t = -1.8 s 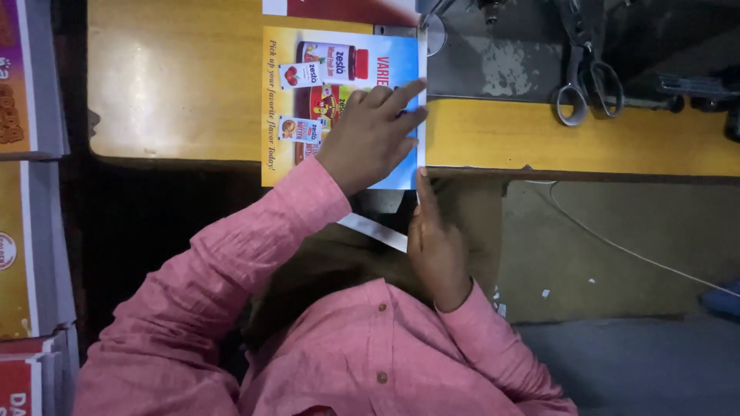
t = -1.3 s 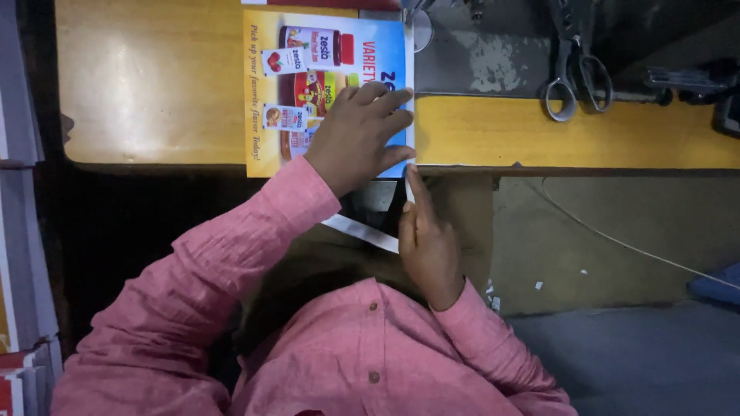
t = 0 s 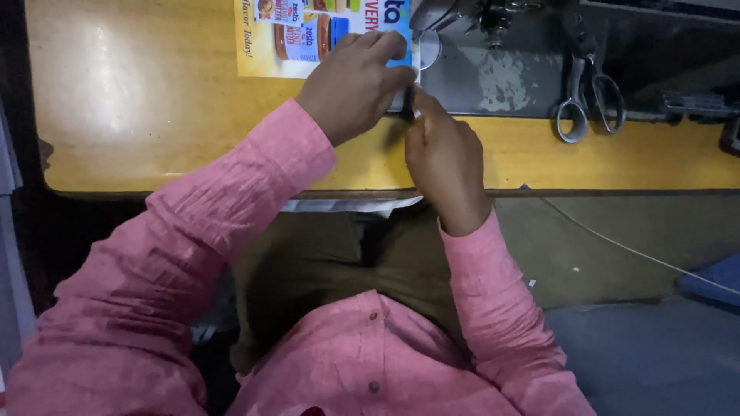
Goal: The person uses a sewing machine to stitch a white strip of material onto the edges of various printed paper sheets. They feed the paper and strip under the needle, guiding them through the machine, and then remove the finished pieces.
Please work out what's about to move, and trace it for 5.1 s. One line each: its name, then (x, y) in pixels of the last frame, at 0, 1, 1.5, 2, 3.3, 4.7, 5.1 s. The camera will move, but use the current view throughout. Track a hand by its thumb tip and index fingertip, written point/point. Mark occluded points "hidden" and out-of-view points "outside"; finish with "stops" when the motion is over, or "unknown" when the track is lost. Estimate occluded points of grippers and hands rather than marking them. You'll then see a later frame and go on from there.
blue and yellow Zesta jam sheet: (324, 23) (322, 65) (322, 65) (322, 65) (322, 65) (322, 65) hidden
purple and orange Kadogo sheet: outside outside outside outside (315, 150) (331, 145) (330, 114)
long white strip: (414, 98) (415, 177) (416, 177) (416, 168) (423, 207) (415, 188) (415, 180)
left hand: (398, 82)/(407, 82) (423, 151)/(414, 122) (420, 164)/(412, 142) (273, 51)/(261, 24) (400, 154)/(395, 148) (424, 171)/(407, 130) (415, 160)/(407, 136)
right hand: (423, 129)/(413, 90) (416, 238)/(414, 200) (415, 232)/(418, 192) (419, 228)/(421, 191) (421, 227)/(425, 191) (415, 237)/(414, 200) (414, 216)/(416, 178)

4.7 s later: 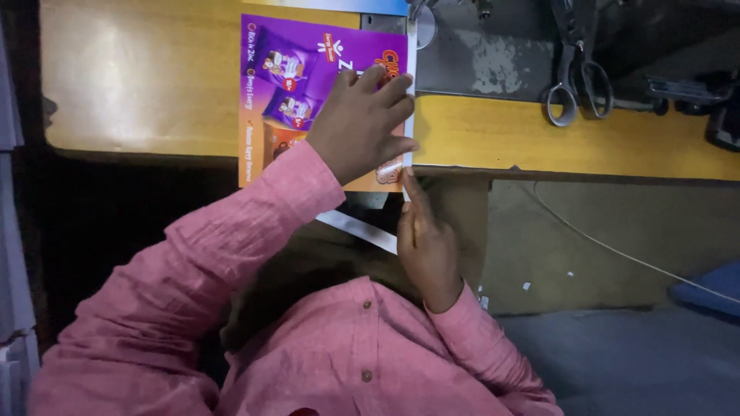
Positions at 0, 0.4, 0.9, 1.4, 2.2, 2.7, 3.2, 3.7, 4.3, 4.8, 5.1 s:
purple and orange Kadogo sheet: (327, 104) (327, 71) (323, 29) outside (319, 4) (318, 20) (317, 26) outside stops
long white strip: (408, 162) (409, 153) (408, 117) (408, 75) (411, 143) (408, 150) (407, 154) (407, 157) (408, 148) (405, 147) (398, 155)
left hand: (418, 147)/(403, 106) (409, 135)/(402, 112) (392, 113)/(401, 114) (392, 66)/(399, 65) (404, 74)/(410, 70) (419, 103)/(408, 83) (420, 108)/(409, 82) (416, 145)/(409, 112) (418, 124)/(412, 92) (151, 128)/(87, 78) (12, 234)/outside
right hand: (407, 211)/(407, 174) (407, 189)/(410, 151) (413, 143)/(406, 110) (417, 91)/(404, 61) (414, 163)/(420, 129) (407, 199)/(411, 161) (406, 210)/(410, 171) (404, 208)/(408, 169) (406, 199)/(410, 162) (418, 203)/(407, 178) (398, 211)/(403, 174)

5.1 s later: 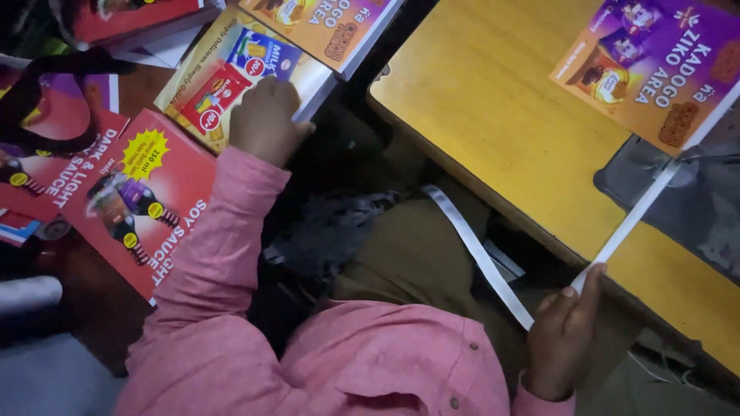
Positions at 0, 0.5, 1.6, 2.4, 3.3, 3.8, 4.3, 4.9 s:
golden yellow biscuits sheet: (243, 83) (242, 76) (533, 193) (549, 180) (557, 179) (559, 177) (563, 169) (578, 164)
long white strip: (607, 248) (607, 247) (598, 272) (595, 269) (603, 266) (609, 259) (607, 252) (615, 245)
left hand: (316, 124)/(291, 105) (281, 84)/(290, 64) (609, 227)/(615, 214) (616, 226)/(634, 204) (631, 222)/(650, 214) (618, 256)/(653, 228) (603, 259)/(634, 227) (625, 243)/(644, 207)
right hand: (573, 292)/(597, 266) (573, 293)/(594, 267) (590, 298)/(605, 270) (580, 298)/(603, 272) (579, 300)/(600, 269) (561, 309)/(595, 281) (554, 303)/(594, 276) (585, 283)/(611, 251)

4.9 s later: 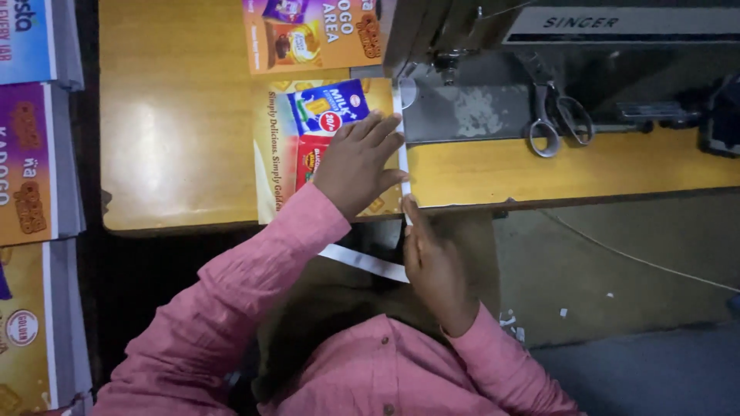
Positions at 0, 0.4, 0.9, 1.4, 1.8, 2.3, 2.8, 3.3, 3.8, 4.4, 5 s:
golden yellow biscuits sheet: (330, 150) (328, 131) (321, 83) (319, 69) (321, 78) (319, 87) (316, 74) stops
long white strip: (406, 187) (404, 178) (399, 133) (400, 123) (408, 195) (405, 198) (402, 202) (403, 191) (405, 196) (396, 226) (401, 213)
left hand: (412, 180)/(402, 142) (395, 187)/(403, 178) (388, 143)/(396, 139) (391, 131)/(394, 122) (396, 136)/(403, 129) (411, 171)/(404, 152) (417, 191)/(401, 166) (408, 170)/(401, 149) (335, 222)/(328, 189) outside outside
right hand: (409, 235)/(405, 196) (408, 209)/(402, 183) (404, 160)/(397, 143) (402, 146)/(397, 128) (410, 219)/(414, 184) (409, 254)/(405, 216) (404, 242)/(398, 202) (406, 232)/(406, 194) (412, 246)/(409, 215) (394, 258)/(403, 226) (400, 257)/(407, 220)

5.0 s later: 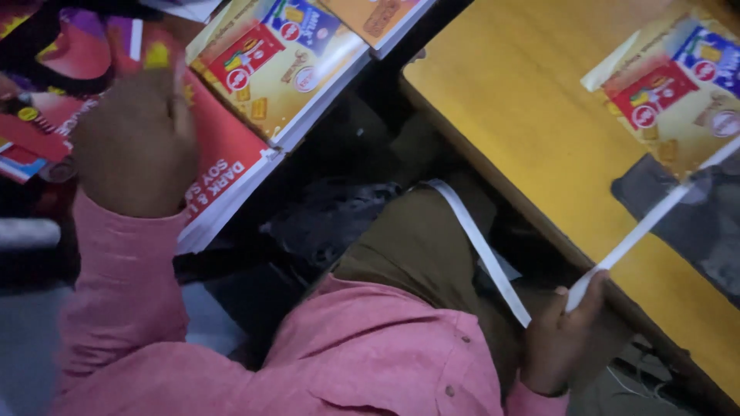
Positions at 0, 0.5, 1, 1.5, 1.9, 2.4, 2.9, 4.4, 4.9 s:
red soy sauce sheet: (168, 104) (559, 153) (617, 185) (602, 198) (616, 193) (622, 187) (630, 190) (697, 154) (728, 122)
long white strip: (607, 263) (615, 267) (600, 276) (609, 284) (610, 281) (606, 276) (610, 274) (621, 264) (654, 231)
left hand: (180, 86)/(174, 94) (656, 200)/(646, 190) (605, 227)/(643, 208) (606, 240)/(630, 211) (624, 237)/(637, 207) (634, 238)/(668, 221) (618, 233)/(668, 234) (621, 272)/(630, 253) (641, 224)/(645, 227)
right hand: (565, 291)/(604, 273) (596, 290)/(619, 270) (587, 297)/(611, 277) (602, 302)/(624, 283) (604, 301)/(617, 280) (591, 301)/(616, 282) (587, 301)/(617, 282) (594, 294)/(616, 268) (645, 259)/(647, 233)

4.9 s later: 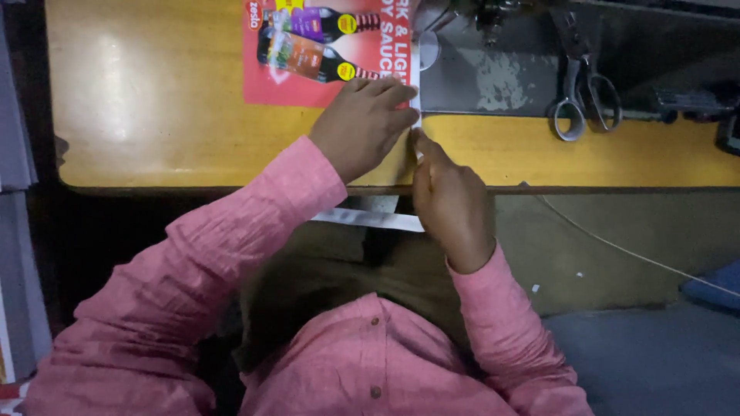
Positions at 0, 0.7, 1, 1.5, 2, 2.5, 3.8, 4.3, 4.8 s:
red soy sauce sheet: (331, 37) (328, 10) (331, 23) (332, 46) (315, 23) stops
long white strip: (416, 127) (414, 113) (414, 145) (415, 172) (412, 177) (413, 171) (416, 180) (408, 153) (409, 154)
left hand: (405, 126)/(412, 124) (402, 99)/(409, 82) (412, 106)/(411, 94) (423, 130)/(411, 104) (420, 161)/(412, 129) (421, 145)/(414, 113) (429, 174)/(426, 138) (409, 183)/(407, 165) (411, 184)/(409, 157)
right hand: (423, 164)/(412, 134) (423, 139)/(412, 108) (416, 190)/(417, 154) (416, 225)/(419, 186) (408, 231)/(412, 193) (409, 228)/(414, 190) (413, 224)/(410, 186) (408, 226)/(414, 192) (410, 225)/(415, 193)

